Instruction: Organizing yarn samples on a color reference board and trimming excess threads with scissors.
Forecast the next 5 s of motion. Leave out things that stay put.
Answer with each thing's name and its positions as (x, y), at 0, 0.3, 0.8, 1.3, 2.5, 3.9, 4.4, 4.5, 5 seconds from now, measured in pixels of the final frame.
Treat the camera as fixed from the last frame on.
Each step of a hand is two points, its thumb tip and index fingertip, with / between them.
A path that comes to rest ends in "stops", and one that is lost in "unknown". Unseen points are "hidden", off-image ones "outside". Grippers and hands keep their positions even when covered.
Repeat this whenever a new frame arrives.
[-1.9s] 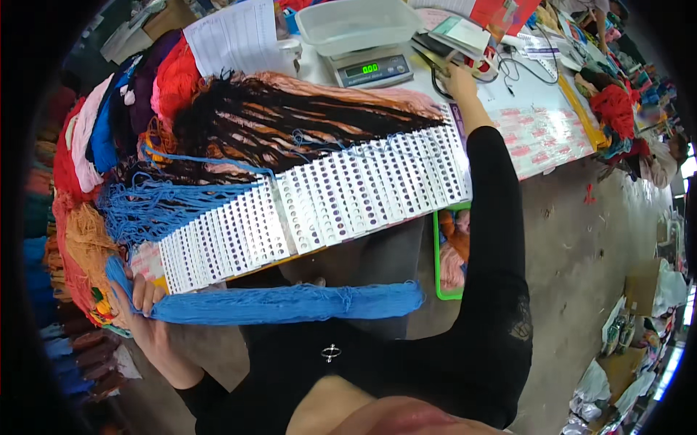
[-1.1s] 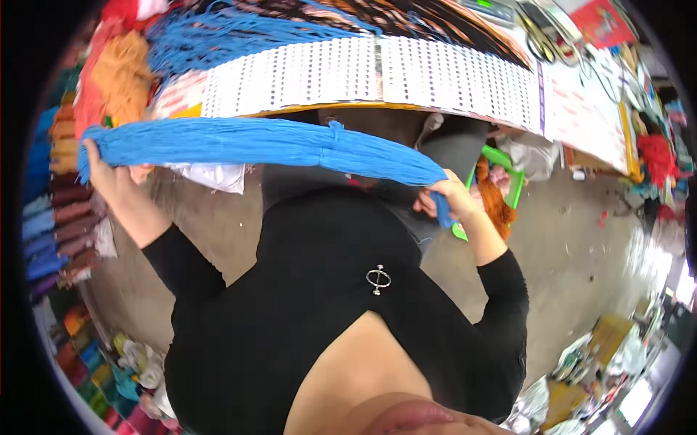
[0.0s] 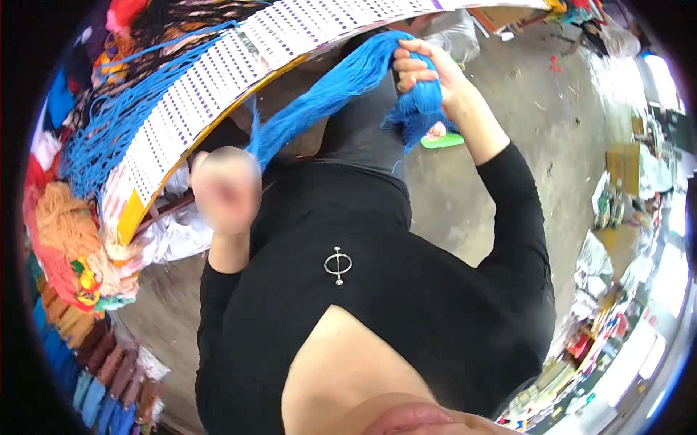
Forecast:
large blue yarn hank: (343, 82) (329, 90) (321, 77) (321, 70) (364, 64) (423, 113) (431, 109) stops
knotted blue yarn scrap: hidden hidden (366, 145) (387, 128) (218, 166) (215, 173) (209, 184) (210, 191) hidden
left hand: (207, 191)/(244, 188) (393, 169)/(390, 160) (375, 116)/(380, 115) (380, 156)/(382, 149) (412, 129)/(412, 131) (171, 222)/(170, 218) (194, 193)/(192, 193) (176, 218)/(173, 220) (180, 220)/(180, 216)
right hand: (405, 42)/(411, 55) (380, 34)/(385, 46) (365, 15)/(371, 26) (357, 10)/(363, 20) (374, 6)/(382, 20) (488, 53)/(492, 69) (513, 56)/(514, 71) (516, 51)/(519, 67) (516, 47)/(519, 64)

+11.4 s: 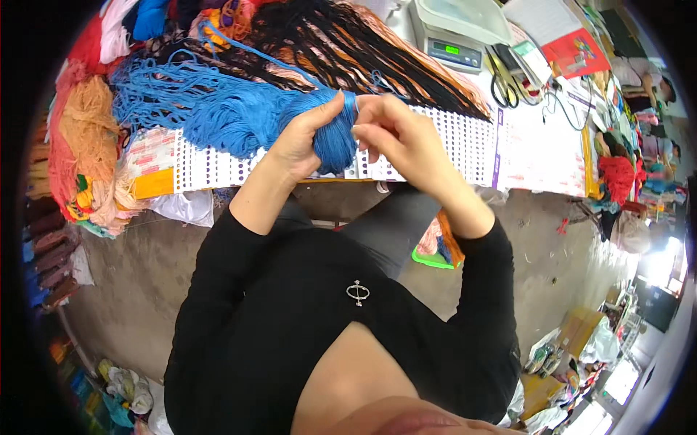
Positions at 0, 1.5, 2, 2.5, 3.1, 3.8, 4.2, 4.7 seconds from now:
large blue yarn hank: (285, 120) (262, 104) (258, 104) (270, 118) (251, 95) (274, 107) (271, 104) (267, 98)
small bunch of blue yarn strands: hidden (333, 105) (328, 109) (396, 88) (524, 141) (446, 123) (444, 124) (434, 139)
left hand: (340, 93)/(375, 107) (318, 76)/(342, 77) (316, 77)/(337, 77) (255, 71)/(256, 83) (301, 63)/(316, 67) (363, 104)/(362, 113) (362, 107)/(361, 114) (350, 92)/(358, 88)
right hand: (371, 119)/(370, 111) (386, 108)/(376, 120) (369, 115)/(364, 124) (493, 105)/(486, 98) (459, 91)/(459, 86) (370, 103)/(367, 108) (368, 102)/(367, 105) (373, 104)/(375, 107)

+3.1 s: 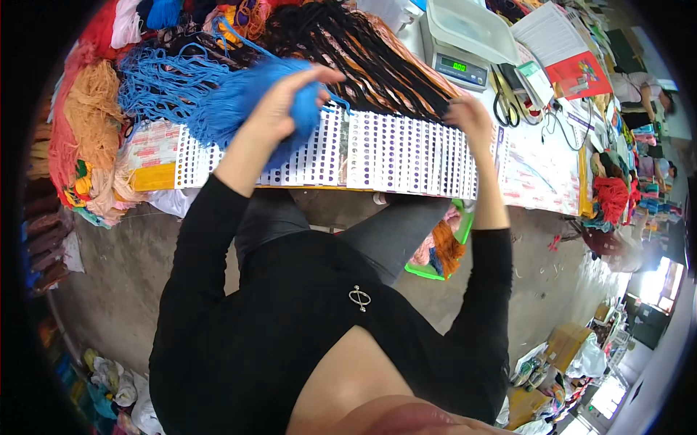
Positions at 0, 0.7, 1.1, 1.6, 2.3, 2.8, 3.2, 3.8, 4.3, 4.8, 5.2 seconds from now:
large blue yarn hank: (259, 100) (279, 112) (276, 109) (273, 103) (266, 101) (254, 89) (272, 99) (271, 103) (268, 104) (229, 104) (248, 93)
small bunch of blue yarn strands: (521, 161) (447, 139) (445, 140) (434, 155) (325, 88) (271, 43) stops
small bunch of blue yarn strands: hidden hidden hidden hidden hidden hidden hidden (373, 115) (364, 112) (427, 99) (527, 169)
left hand: (311, 72)/(325, 76) (366, 116)/(364, 124) (365, 117)/(363, 124) (354, 103)/(363, 99) (257, 32)/(264, 26) (321, 66)/(335, 74) (351, 79)/(372, 83) (349, 80)/(371, 86) (341, 76)/(358, 76) (158, 65)/(165, 58) (317, 62)/(327, 64)
right hand: (461, 108)/(461, 103) (373, 114)/(369, 119) (371, 113)/(370, 116) (376, 116)/(377, 118) (360, 123)/(369, 116) (368, 110)/(368, 108) (370, 104)/(365, 102) (381, 106)/(371, 109) (372, 114)/(364, 119) (574, 158)/(572, 159) (469, 107)/(472, 102)

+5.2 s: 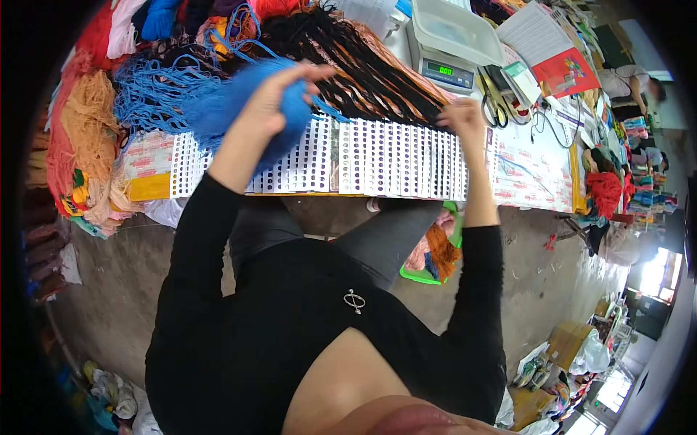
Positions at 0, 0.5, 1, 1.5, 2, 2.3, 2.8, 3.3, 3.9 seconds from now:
large blue yarn hank: (245, 100) (274, 113) (270, 113) (277, 109) (247, 101) (249, 91) (276, 110) (263, 96) (268, 112)
small bunch of blue yarn strands: (512, 163) (460, 144) (450, 148) (437, 143) (315, 87) (327, 77) (275, 55) stops
left hand: (311, 70)/(321, 72) (368, 123)/(364, 131) (356, 110)/(352, 118) (359, 121)/(354, 125) (243, 33)/(247, 33) (209, 32)/(224, 13) (341, 119)/(354, 94) (335, 75)/(347, 82) (344, 84)/(363, 87)
right hand: (459, 112)/(462, 107) (378, 122)/(374, 126) (371, 124)/(373, 128) (368, 126)/(373, 123) (358, 130)/(367, 123) (355, 133)/(372, 123) (356, 131)/(369, 122) (365, 121)/(372, 116) (378, 110)/(370, 117)

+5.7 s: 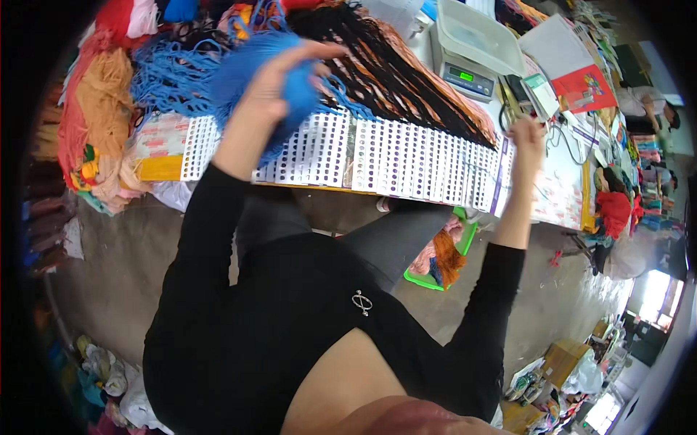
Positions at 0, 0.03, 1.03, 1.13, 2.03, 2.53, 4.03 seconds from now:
large blue yarn hank: (248, 78) (258, 87) (290, 99) (291, 91) (259, 84) (290, 103) (288, 104)
small bunch of blue yarn strands: (488, 172) (480, 168) (463, 161) (453, 159) (330, 81) hidden hidden
left hand: (308, 47)/(328, 49) (330, 59)/(346, 62) (380, 105)/(376, 111) (371, 73)/(372, 76) (269, 12)/(271, 18) (378, 89)/(395, 99) (337, 68)/(343, 87)
right hand: (519, 124)/(519, 118) (497, 122)/(499, 117) (396, 125)/(398, 129) (398, 126)/(401, 129) (384, 129)/(392, 124) (383, 105)/(377, 104) (476, 113)/(463, 103)

